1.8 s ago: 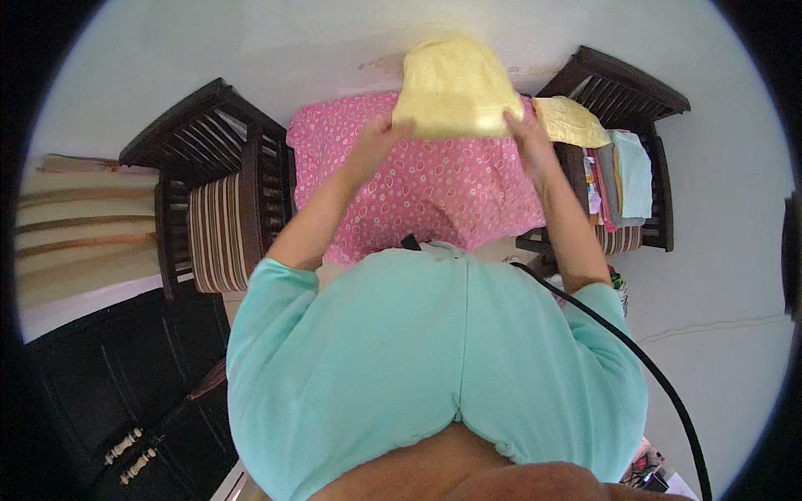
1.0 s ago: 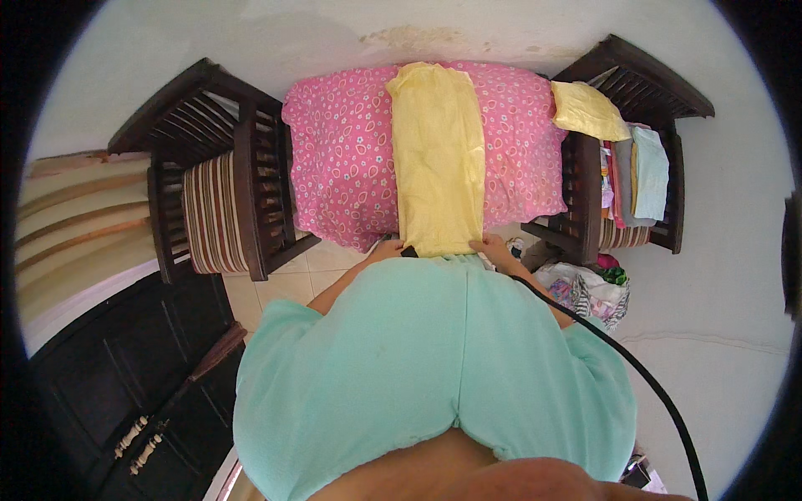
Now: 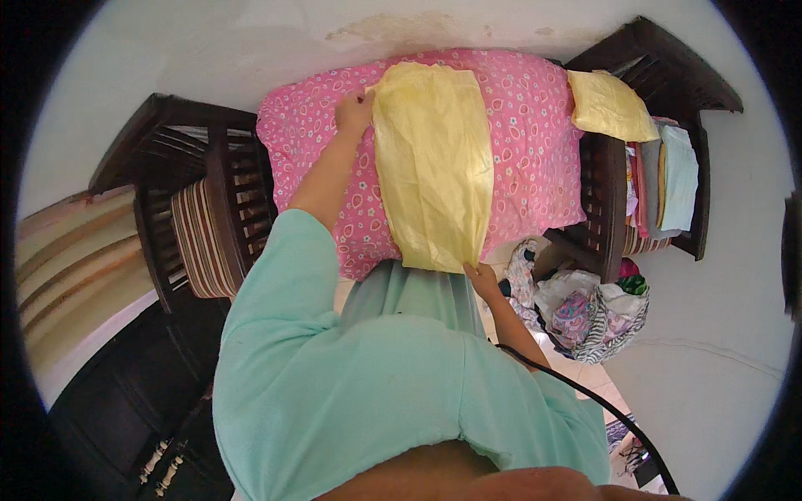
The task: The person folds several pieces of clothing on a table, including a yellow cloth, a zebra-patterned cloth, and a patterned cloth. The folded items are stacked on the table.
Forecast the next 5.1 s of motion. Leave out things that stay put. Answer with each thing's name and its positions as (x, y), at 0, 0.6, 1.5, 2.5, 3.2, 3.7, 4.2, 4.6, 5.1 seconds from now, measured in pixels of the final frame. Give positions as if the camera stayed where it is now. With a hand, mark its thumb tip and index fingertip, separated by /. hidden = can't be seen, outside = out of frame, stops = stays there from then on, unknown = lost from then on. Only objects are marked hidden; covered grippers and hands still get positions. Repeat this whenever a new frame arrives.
yellow satin cloth: (435, 169) (439, 170) (438, 167) (438, 170) (439, 187) (431, 171) (427, 154) (433, 152) (432, 150)
left hand: (374, 92)/(367, 101) (408, 124)/(402, 100) (417, 169)/(397, 139) (422, 268)/(414, 255) (416, 302)/(412, 301) (388, 227)/(397, 223) (398, 123)/(380, 106) (417, 145)/(406, 117) (396, 174)/(378, 158)
right hand: (464, 266)/(468, 267) (469, 263)/(475, 262) (480, 112)/(484, 113) (479, 251)/(481, 241) (458, 294)/(459, 283) (480, 199)/(462, 199) (474, 106)/(459, 104) unknown

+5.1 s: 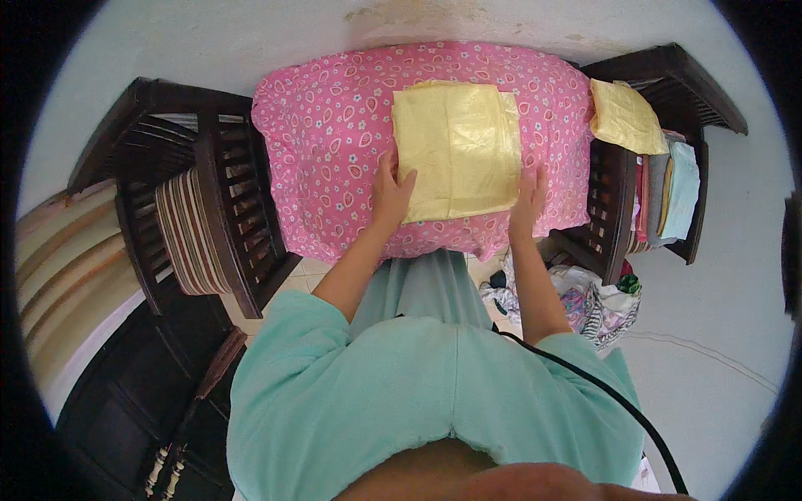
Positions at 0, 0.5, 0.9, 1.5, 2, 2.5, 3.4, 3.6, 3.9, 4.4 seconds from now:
yellow satin cloth: (456, 150) (457, 155) (473, 172) (457, 168) (463, 171) (471, 167) (467, 163) (461, 160) (469, 159) (479, 178)
left hand: (416, 173)/(395, 154) (429, 197)/(420, 180) (411, 190)/(417, 191) (393, 199)/(395, 191) (439, 200)/(426, 166) (465, 200)/(455, 161) (443, 156)/(426, 125) (444, 184)/(421, 162) (462, 187)/(455, 173) (482, 203)/(476, 188)
right hand: (529, 177)/(539, 165) (466, 201)/(466, 192) (494, 212)/(508, 193) (447, 196)/(439, 171) (489, 180)/(480, 162) (497, 169)/(499, 152) (503, 158)/(520, 140) (478, 163)/(492, 138) (489, 170)/(502, 155) (518, 213)/(497, 201)

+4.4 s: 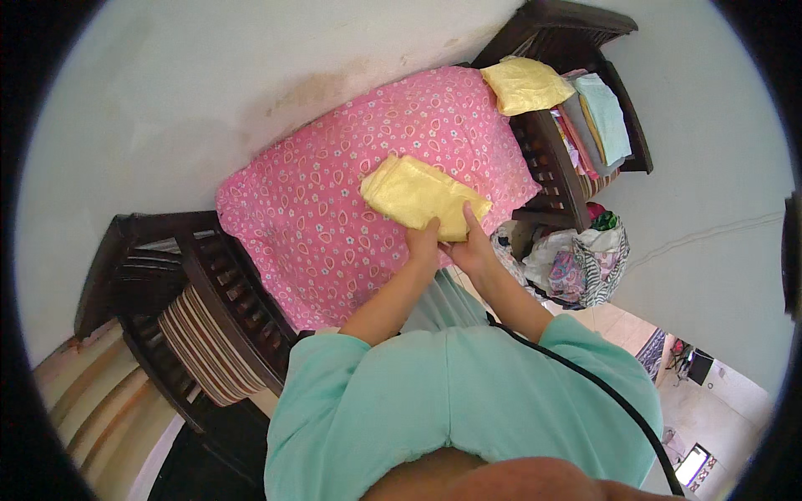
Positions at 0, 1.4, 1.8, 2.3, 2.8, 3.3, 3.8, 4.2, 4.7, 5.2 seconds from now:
yellow satin cloth: (424, 198) (527, 85) (516, 86) (534, 84) stops
left hand: (436, 217)/(427, 208) (409, 226)/(375, 212) (407, 226)/(375, 212) (401, 219)/(366, 209) (403, 222)/(373, 200) (417, 275)/(402, 252) (436, 312)/(429, 300) (451, 307)/(446, 301) (528, 289)/(527, 281) (574, 298)/(573, 287)
right hand: (466, 209)/(446, 209) (539, 85)/(555, 71) (512, 76)/(526, 68) (525, 167)/(526, 147) (533, 285)/(530, 280) (563, 292)/(564, 288) (589, 284)/(587, 288) (596, 294)/(590, 295) (615, 288)/(610, 279) (626, 269)/(619, 257)

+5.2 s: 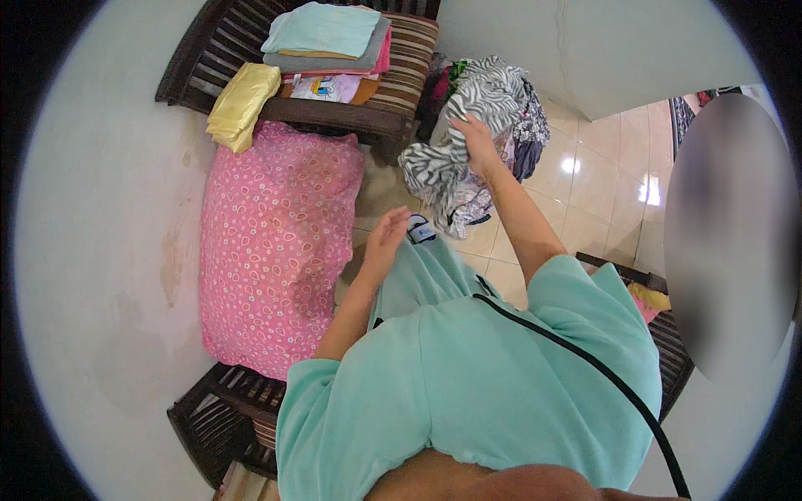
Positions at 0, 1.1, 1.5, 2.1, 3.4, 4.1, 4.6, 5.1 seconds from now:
zebra-patterned cloth: (464, 135) (307, 254) (256, 235) (243, 228) (193, 240) (156, 309) (227, 312) (273, 289)
left hand: (405, 224)/(406, 209) (244, 280)/(225, 252) (184, 334)/(167, 330) (184, 355)/(166, 359) (130, 370)/(125, 359) (151, 457)/(145, 458) (261, 439)/(251, 437) (329, 411)/(324, 407)
right hand: (453, 123)/(448, 114) (339, 253)/(330, 244) (277, 103)/(272, 97) (235, 56)/(238, 58) (153, 46)/(143, 63) (98, 65)/(93, 79) (278, 95)/(272, 94) (371, 133)/(366, 133)

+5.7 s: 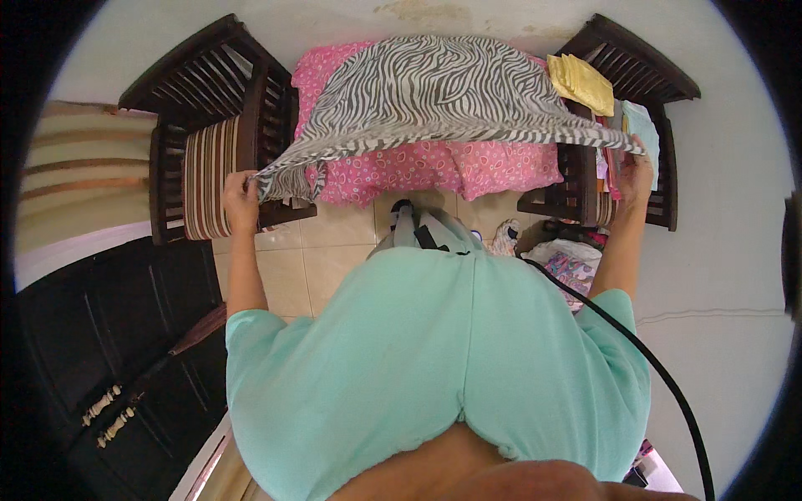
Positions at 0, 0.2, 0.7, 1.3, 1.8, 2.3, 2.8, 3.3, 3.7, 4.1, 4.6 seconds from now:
zebra-patterned cloth: (445, 98) (446, 111) (431, 128) (426, 125) (428, 103) (426, 107) (424, 108) (427, 106) (420, 113) (427, 104) (411, 107)
left hand: (253, 182)/(252, 174) (241, 195)/(240, 187) (268, 226)/(269, 218) (286, 226)/(285, 221) (281, 204)/(280, 201) (280, 189)/(278, 187) (283, 204)/(283, 203) (280, 199)/(279, 200) (279, 183)/(277, 178) (412, 162)/(413, 140) (339, 144)/(325, 134)
right hand: (635, 147)/(633, 136) (643, 166)/(642, 154) (605, 195)/(603, 185) (584, 204)/(582, 194) (569, 136)/(563, 129) (532, 96)/(529, 96) (539, 114)/(540, 121) (546, 91)/(546, 100) (513, 79)/(516, 79) (452, 125)/(445, 104) (490, 91)/(494, 76)

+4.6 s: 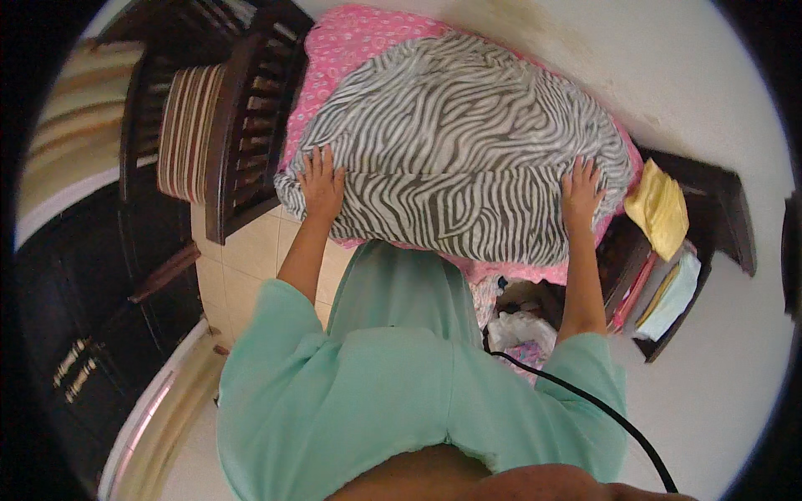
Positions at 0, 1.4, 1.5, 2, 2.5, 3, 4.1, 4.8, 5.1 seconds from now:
zebra-patterned cloth: (457, 157) (434, 159) (440, 158) (483, 174) (502, 200) (504, 196) (448, 197) (424, 197) (422, 198)
left hand: (344, 168)/(330, 147) (290, 139)/(287, 129) (287, 137)/(284, 128) (284, 191)/(290, 178) (297, 231)/(302, 219) (352, 197)/(350, 167) (293, 179)/(272, 173) (274, 194)/(283, 192) (264, 182)/(278, 181)
right hand: (566, 176)/(581, 158) (555, 70)/(544, 57) (576, 76)/(568, 64) (620, 163)/(630, 145) (594, 268)/(606, 253) (624, 170)/(625, 166) (521, 191)/(534, 168) (512, 175)/(531, 154) (501, 138)/(507, 118)

